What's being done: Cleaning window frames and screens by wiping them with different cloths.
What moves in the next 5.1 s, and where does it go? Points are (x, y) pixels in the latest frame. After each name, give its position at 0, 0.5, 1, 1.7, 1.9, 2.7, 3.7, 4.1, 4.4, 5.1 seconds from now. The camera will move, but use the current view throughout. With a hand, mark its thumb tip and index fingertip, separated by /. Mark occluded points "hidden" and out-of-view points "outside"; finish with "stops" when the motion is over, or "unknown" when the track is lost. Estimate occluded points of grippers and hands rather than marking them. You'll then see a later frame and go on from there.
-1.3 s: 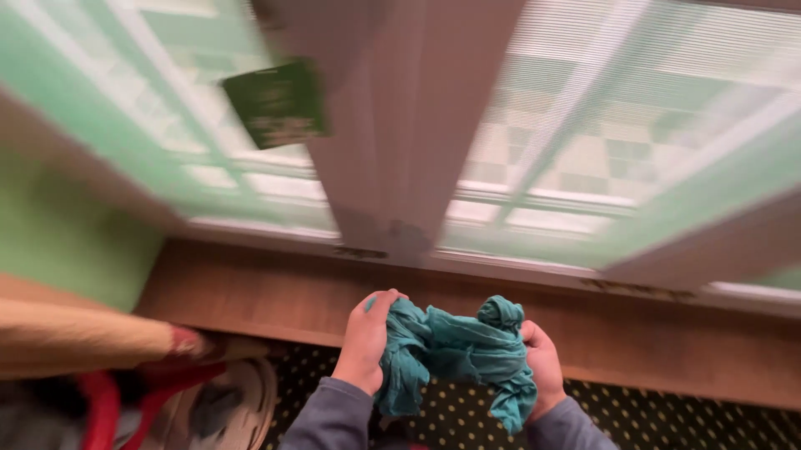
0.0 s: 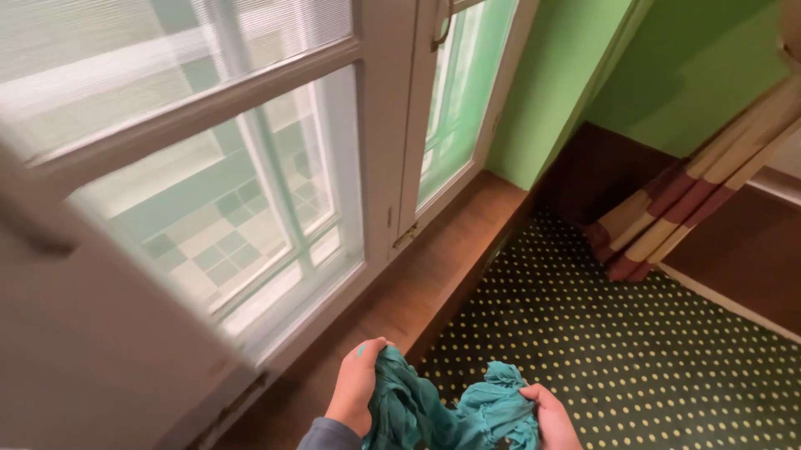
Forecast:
teal cloth: (444, 415) (458, 312) (458, 266) (431, 268) (433, 269) (430, 271) (421, 269) (444, 250) (467, 238) (604, 266)
left hand: (384, 340)/(393, 350) (431, 241)/(440, 251) (447, 222)/(452, 228) (419, 227)/(425, 234) (421, 228)/(427, 234) (420, 230)/(427, 237) (411, 228)/(415, 233) (437, 214)/(439, 217) (460, 192)/(461, 199) (625, 212)/(620, 224)
right hand: (519, 387)/(499, 389) (495, 317)/(485, 315) (476, 259)/(469, 264) (418, 243)/(419, 248) (419, 243)/(417, 248) (414, 243)/(416, 250) (391, 279)/(393, 253) (460, 245)/(461, 236) (498, 232)/(492, 230) (650, 262)/(651, 286)

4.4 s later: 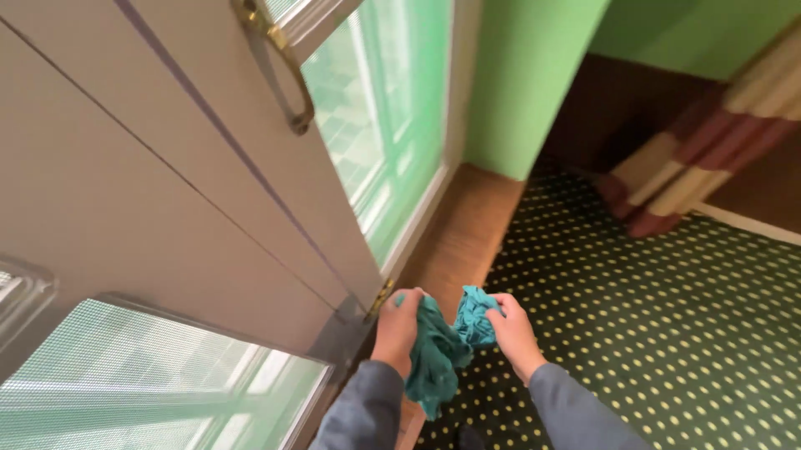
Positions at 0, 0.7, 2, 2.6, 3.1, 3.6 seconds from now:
teal cloth: (447, 344) (651, 381) outside outside outside outside
left hand: (422, 292)/(426, 301) (676, 298)/(667, 306) outside outside outside outside
right hand: (490, 311)/(481, 303) (725, 377)/(721, 384) outside unknown

